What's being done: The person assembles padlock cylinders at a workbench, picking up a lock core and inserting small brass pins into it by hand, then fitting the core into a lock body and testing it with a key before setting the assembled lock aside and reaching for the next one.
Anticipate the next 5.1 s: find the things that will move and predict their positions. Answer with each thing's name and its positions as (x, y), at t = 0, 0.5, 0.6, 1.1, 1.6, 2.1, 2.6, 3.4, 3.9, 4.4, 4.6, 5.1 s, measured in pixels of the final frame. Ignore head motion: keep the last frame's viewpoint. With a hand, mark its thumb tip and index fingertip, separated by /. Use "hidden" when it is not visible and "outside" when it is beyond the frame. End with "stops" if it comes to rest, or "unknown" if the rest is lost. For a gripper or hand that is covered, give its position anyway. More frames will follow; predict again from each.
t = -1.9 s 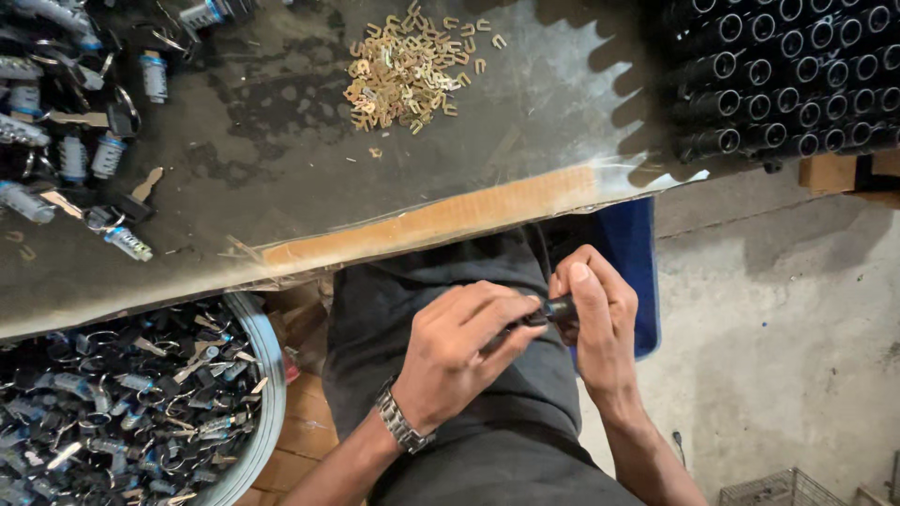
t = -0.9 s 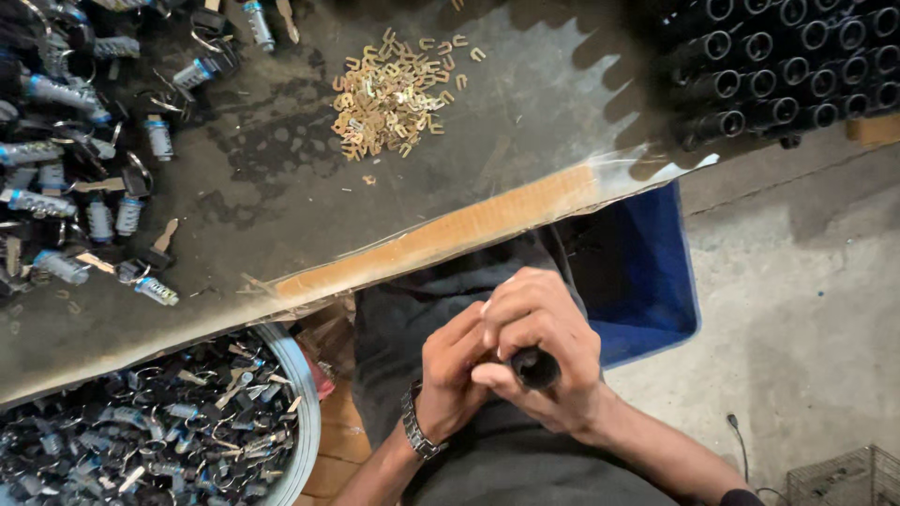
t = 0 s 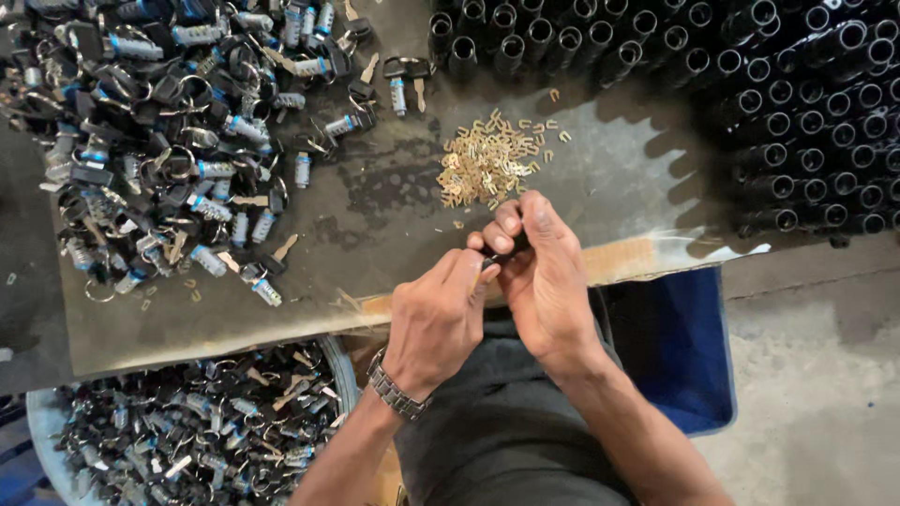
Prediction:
black tubular lock body: (517, 245) (522, 250) (524, 248) (603, 227) (522, 243) (571, 299) (546, 345) (549, 352) (566, 347) (568, 342) (568, 348) (553, 359)
silver and blue lock core with keys: (491, 257) (496, 260) (496, 262) (498, 239) stops
small silver latch piece: hidden hidden hidden hidden hidden hidden hidden (511, 354) (546, 366) (545, 356) (547, 356) (533, 363)
left hand: (492, 271)/(480, 270) (502, 271)/(494, 263) (503, 274)/(493, 267) (484, 267)/(485, 226) (477, 255)/(478, 236) (513, 320)/(513, 280) (504, 354)/(513, 339) (517, 369)/(504, 339) (549, 379)/(534, 353) (549, 369)/(531, 345) (549, 368)/(535, 342) (533, 375)/(521, 350)
right hand: (543, 202)/(527, 223) (552, 198)/(542, 227) (554, 206)/(548, 215) (646, 204)/(632, 200) (503, 248)/(495, 221) (571, 299)/(547, 296) (518, 343)/(519, 359) (576, 326)/(550, 318) (597, 316)/(581, 311) (611, 333)/(565, 322) (595, 341)/(557, 335) (577, 365)/(552, 357)

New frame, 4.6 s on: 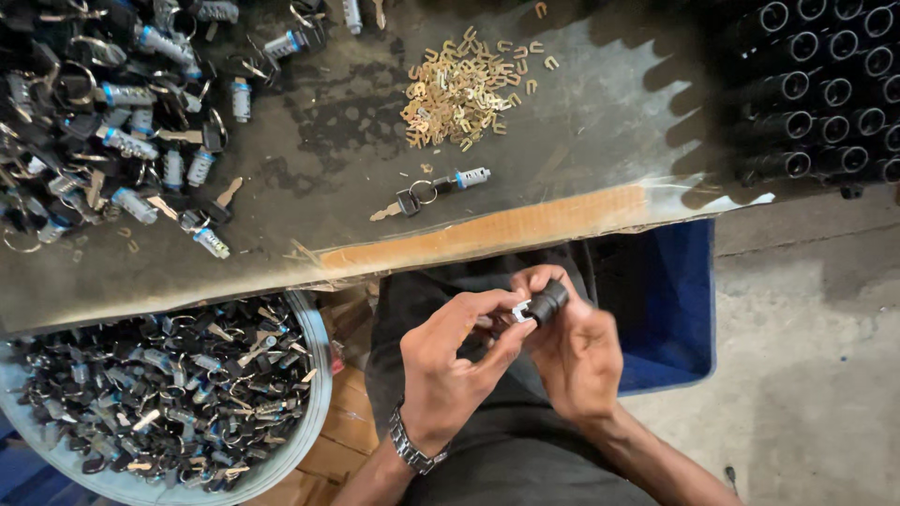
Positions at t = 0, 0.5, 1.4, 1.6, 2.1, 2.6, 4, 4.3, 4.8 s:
black tubular lock body: (547, 302) (532, 313) (549, 336) (546, 338) (547, 333) (554, 328) (600, 294) (590, 307) (597, 301)
silver and blue lock core with keys: (465, 179) (465, 179) (465, 179) (465, 179) (465, 179) (465, 179) (512, 294) (535, 303) (547, 318)
small silver latch piece: (523, 311) (508, 318) (527, 336) (523, 340) hidden hidden hidden hidden hidden
left hand: (525, 323)/(511, 296) (508, 331)/(496, 304) (528, 350)/(518, 319) (528, 358)/(520, 325) (534, 355)/(541, 298) (459, 266)/(439, 235) (510, 312)/(550, 332) (530, 322)/(547, 358) (526, 321)/(540, 373)
right hand: (576, 295)/(536, 288) (557, 320)/(532, 312) (571, 328)/(543, 340) (566, 329)/(539, 338) (565, 323)/(538, 326) (574, 314)/(547, 315) (628, 262)/(599, 278) (597, 279)/(568, 282) (570, 325)/(549, 310)

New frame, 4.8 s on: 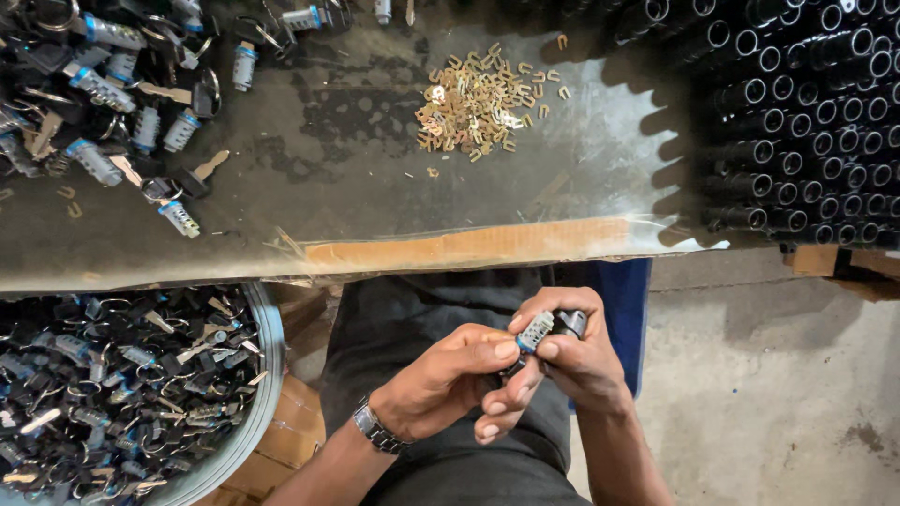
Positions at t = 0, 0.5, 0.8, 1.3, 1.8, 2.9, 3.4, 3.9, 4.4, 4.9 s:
silver and blue lock core with keys: (245, 66) (245, 66) (245, 66) (245, 66) (245, 66) (246, 52) (444, 287) (497, 317) (488, 297) (486, 292)
small U-shaped brass clip: hidden hidden hidden hidden hidden hidden hidden hidden (414, 191) (400, 275)
left hand: (509, 338)/(516, 390) (500, 329)/(523, 356) (500, 341)/(507, 376) (507, 340)/(506, 355) (519, 345)/(501, 343) (265, 64)/(219, 48) (441, 299)/(427, 266) (423, 189)/(422, 141) (423, 262)/(408, 199) (392, 282)/(382, 271)
right hand: (543, 344)/(520, 328) (541, 326)/(523, 314) (584, 276)/(555, 312) (599, 278)/(566, 301) (588, 284)/(570, 309) (580, 311)/(570, 301) (448, 323)/(452, 272) (519, 309)/(484, 317) (494, 307)/(481, 295) (496, 305)/(481, 296)

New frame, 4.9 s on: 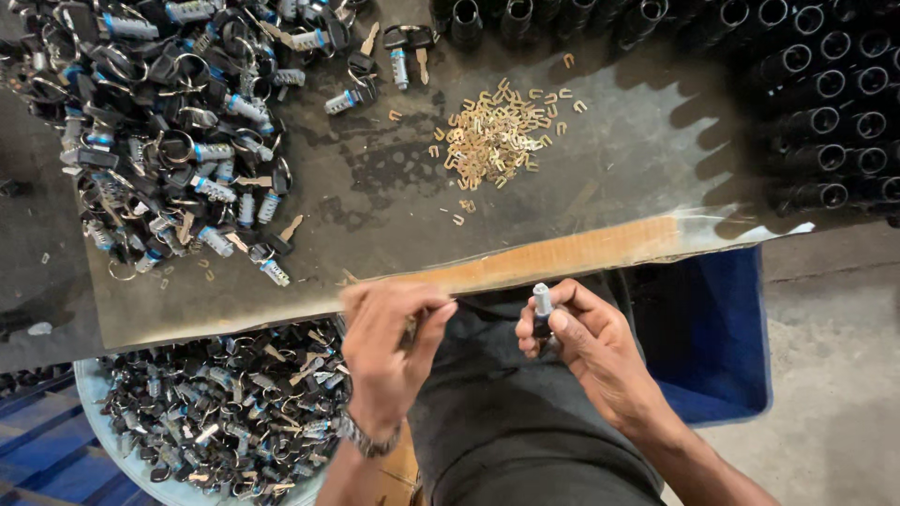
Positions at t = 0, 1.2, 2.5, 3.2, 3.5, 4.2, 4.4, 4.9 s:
silver and blue lock core with keys: (541, 305) (563, 325) (487, 313) (527, 312) (540, 318) (583, 342) (580, 341) (621, 343)
black tubular lock body: (643, 20) (643, 20) (643, 20) (644, 291) (632, 334) (612, 341) (608, 339) (639, 346)
small U-shaped brass clip: (453, 298) (547, 318) hidden hidden hidden hidden hidden hidden
left hand: (447, 305)/(436, 296) (541, 330)/(529, 319) (490, 318)/(497, 313) (502, 331)/(537, 292) (521, 334)/(552, 355) (565, 352)/(563, 354) (566, 352)/(554, 347) (629, 368)/(614, 321)
right hand: (554, 317)/(540, 309) (554, 337)/(585, 328) (626, 13)/outside (667, 305)/(659, 255) (661, 343)/(649, 306) (644, 311)/(644, 316) (634, 311)/(629, 317) (659, 314)/(658, 329)

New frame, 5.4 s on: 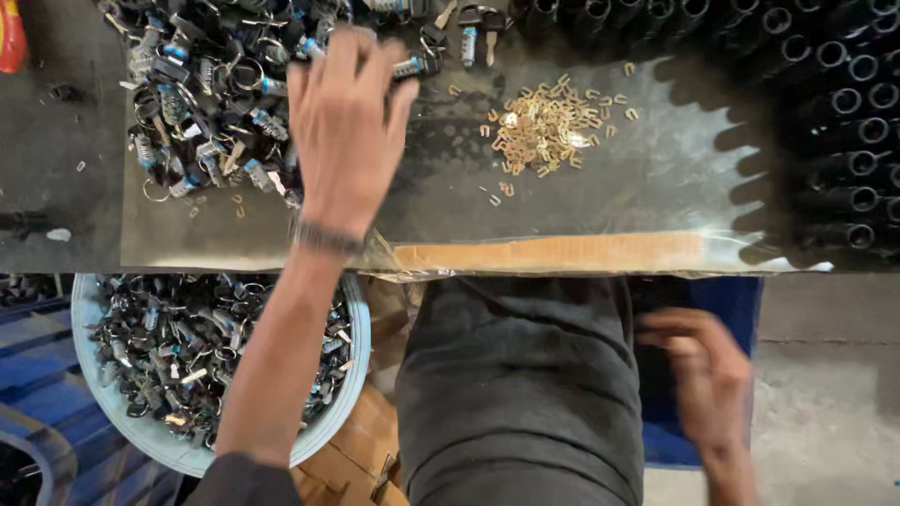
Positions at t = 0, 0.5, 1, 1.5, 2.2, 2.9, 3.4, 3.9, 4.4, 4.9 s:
silver and blue lock core with keys: (409, 66) (519, 274) (571, 316) (567, 308) (549, 324) (552, 324) (550, 325) (550, 327) (551, 327) (552, 363)
small U-shaped brass clip: (494, 200) (494, 200) (494, 200) (512, 244) (539, 310) (537, 303) (545, 308) (549, 311) (550, 311) hidden
left hand: (406, 90)/(397, 58) (503, 287)/(496, 263) (517, 294)/(496, 223) (508, 289)/(500, 238) (524, 319)/(517, 307) (519, 317)/(524, 299) (531, 319)/(516, 303) (530, 322)/(525, 316) (532, 322)/(525, 319) (541, 372)/(549, 347)
right hand: (681, 335)/(660, 323) (523, 328)/(548, 267) (570, 329)/(559, 319) (577, 327)/(558, 311) (566, 336)/(550, 334) (567, 337)/(549, 336) (567, 342)/(551, 336) (566, 343)/(549, 338) (567, 344)/(551, 338) (554, 378)/(551, 356)

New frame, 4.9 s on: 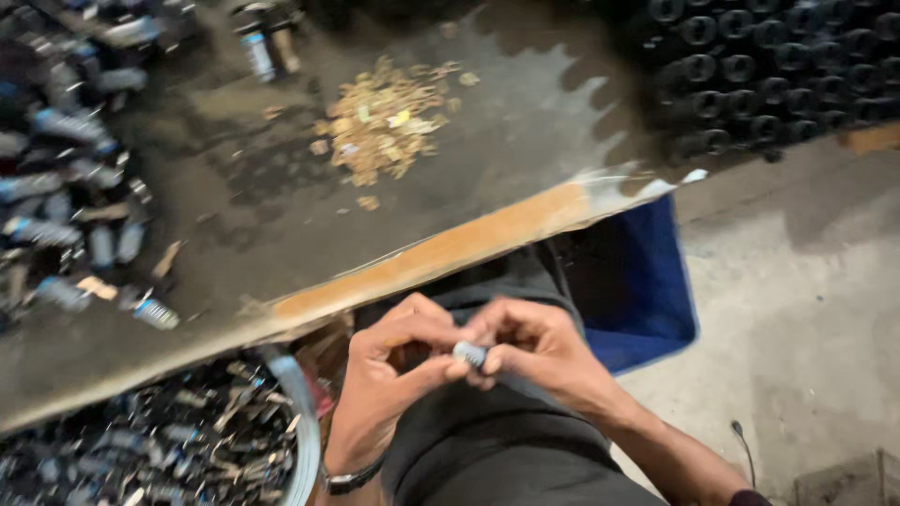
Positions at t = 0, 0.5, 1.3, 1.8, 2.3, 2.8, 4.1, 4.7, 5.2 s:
silver and blue lock core with keys: (471, 354) (442, 347) (471, 340) (485, 338) (504, 345) (560, 338) hidden hidden hidden
black tubular lock body: (700, 143) (700, 143) (557, 310) (545, 339) (541, 336) (588, 334) hidden hidden hidden
silver and blue lock core with keys: hidden hidden hidden hidden hidden hidden (259, 236) (472, 305) (475, 291)
left hand: (464, 366)/(465, 337) (447, 358)/(445, 341) (451, 348)/(487, 322) (463, 351)/(482, 355) (487, 354)/(478, 348) (522, 385)/(501, 330) (297, 243)/(258, 214) (421, 265)/(371, 212) (401, 313)/(389, 302)
right hand: (485, 358)/(476, 338) (709, 175)/(750, 180) (557, 320)/(576, 254) (555, 348)/(561, 314) (547, 302)/(552, 309) (600, 298)/(595, 306) (440, 322)/(443, 292) (474, 320)/(450, 309) (490, 298)/(452, 297)

